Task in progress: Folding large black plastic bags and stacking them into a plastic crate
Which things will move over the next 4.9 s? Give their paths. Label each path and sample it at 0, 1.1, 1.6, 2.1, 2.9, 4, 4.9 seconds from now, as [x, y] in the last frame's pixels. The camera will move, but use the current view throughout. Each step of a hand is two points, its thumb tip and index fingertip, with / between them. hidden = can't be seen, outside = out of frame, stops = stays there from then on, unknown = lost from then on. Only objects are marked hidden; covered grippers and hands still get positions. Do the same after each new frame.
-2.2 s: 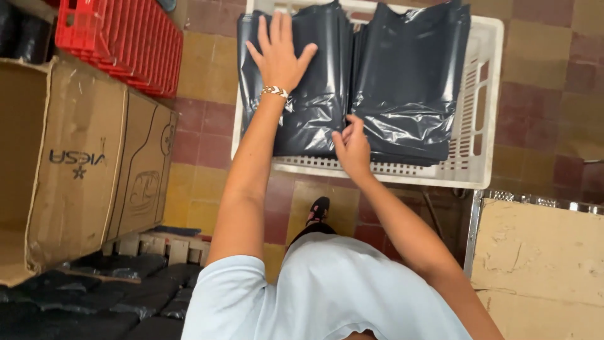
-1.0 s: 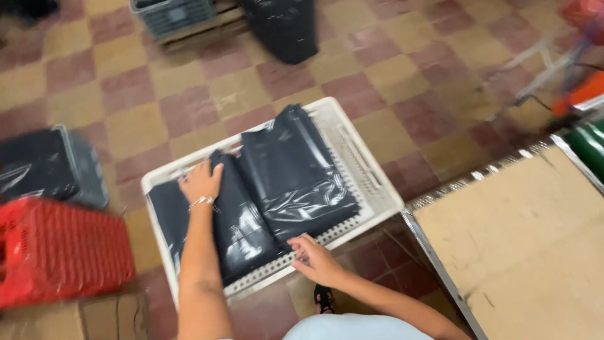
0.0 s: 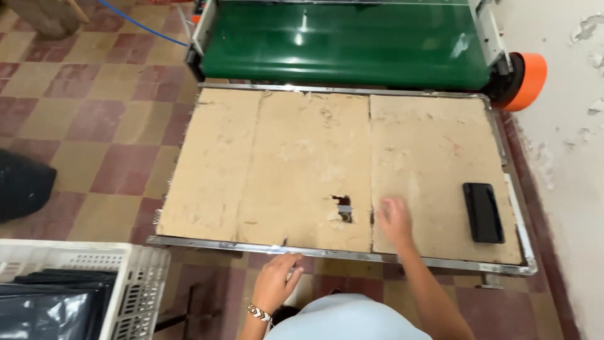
left hand: [301, 270]/[302, 259] [259, 168]/[258, 167] [256, 169]/[257, 171] stops
right hand: [378, 210]/[380, 202] [397, 189]/[410, 178] [391, 177]/[404, 169] stops

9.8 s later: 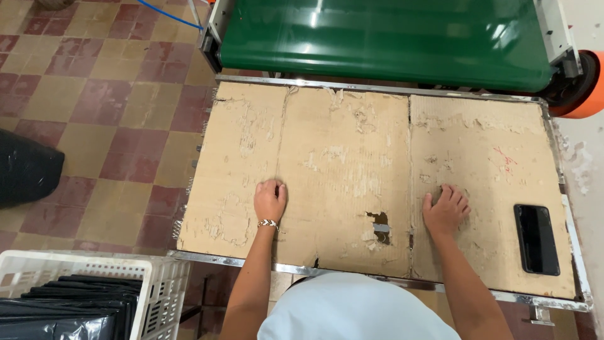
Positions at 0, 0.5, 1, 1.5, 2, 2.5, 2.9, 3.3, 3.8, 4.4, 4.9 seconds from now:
large black plastic bag: outside outside outside outside outside outside outside outside outside outside [359, 52]
left hand: [283, 185]/[281, 188] [283, 186]/[280, 188] [283, 186]/[281, 188] [284, 186]/[281, 188] [284, 185]/[281, 188] [285, 185]/[282, 188] [285, 185]/[281, 188] [286, 184]/[283, 188] [337, 137]/[333, 143] [343, 85]/[349, 94] [331, 90]/[336, 92]
right hand: [431, 195]/[445, 187] [431, 195]/[446, 188] [431, 195]/[446, 188] [430, 194]/[446, 188] [430, 194]/[446, 187] [430, 193]/[447, 186] [431, 192]/[447, 186] [432, 196]/[448, 189] [433, 195]/[440, 189] [430, 199]/[431, 199] [430, 197]/[429, 197]

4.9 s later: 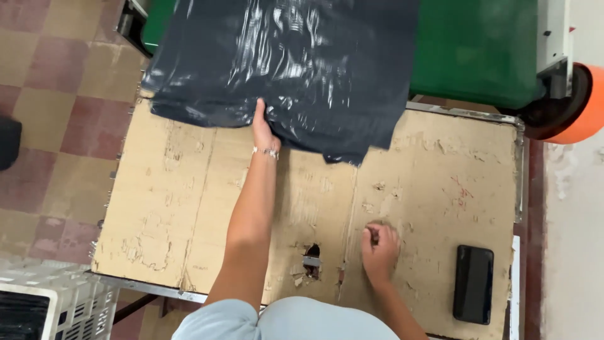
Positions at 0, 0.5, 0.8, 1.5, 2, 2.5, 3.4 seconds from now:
large black plastic bag: [283, 61] [246, 145] [243, 216] [200, 296] [202, 281] [183, 289] [258, 252]
left hand: [262, 98]/[273, 97] [202, 214]/[219, 197] [228, 322]/[244, 334] [125, 292]/[110, 308] [127, 296]/[139, 295] [104, 305]/[122, 297] unknown
right hand: [368, 229]/[368, 228] [394, 188]/[372, 175] [398, 274]/[392, 263] [184, 338]/[190, 302] [154, 296]/[143, 291] [143, 316]/[135, 310] [275, 262]/[258, 240]

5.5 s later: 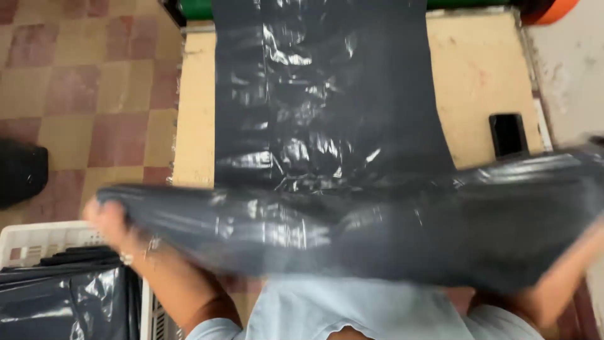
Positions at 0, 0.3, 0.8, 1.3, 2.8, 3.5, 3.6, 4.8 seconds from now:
large black plastic bag: [330, 161] [325, 83] [320, 71] [322, 83] [332, 101] [335, 89] [335, 88] [326, 86]
left hand: [127, 175]/[129, 184] [184, 63]/[189, 70] [222, 158]/[217, 165] [219, 156]/[215, 162] [219, 158]/[216, 165] [245, 126]/[226, 129] [246, 112]/[227, 113] [318, 73]/[307, 56]
right hand: [576, 82]/[544, 59] [466, 55]/[462, 52] [437, 117]/[435, 118] [435, 140]/[433, 137] [446, 168]/[455, 154] [370, 155]/[370, 140] [349, 156]/[347, 139] [406, 15]/[426, 3]

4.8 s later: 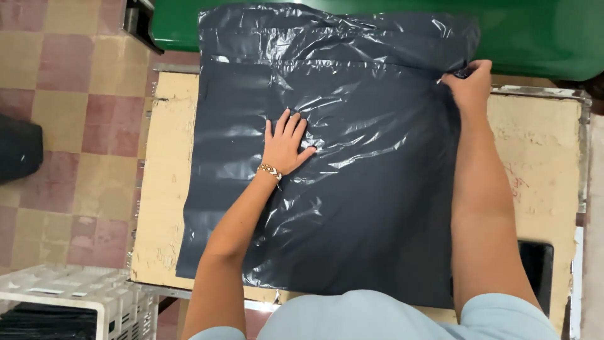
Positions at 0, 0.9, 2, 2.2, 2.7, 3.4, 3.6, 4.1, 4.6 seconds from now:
large black plastic bag: [326, 156] [328, 162] [315, 195] [319, 199] [323, 200] [313, 220] [318, 218] [313, 225] [316, 218]
left hand: [315, 148]/[305, 122] [306, 141]/[303, 118] [193, 117]/[192, 113] [262, 130]/[253, 106] [228, 113]/[224, 107] [190, 202]/[195, 195] [213, 245]/[214, 240] [310, 242]/[307, 215] [253, 216]/[225, 196]
right hand: [442, 77]/[471, 65] [438, 76]/[447, 64] [424, 141]/[415, 128] [361, 151]/[368, 119] [430, 129]/[441, 118] [470, 226]/[474, 228] [444, 257]/[443, 262] [289, 241]/[297, 210] [393, 207]/[418, 189]

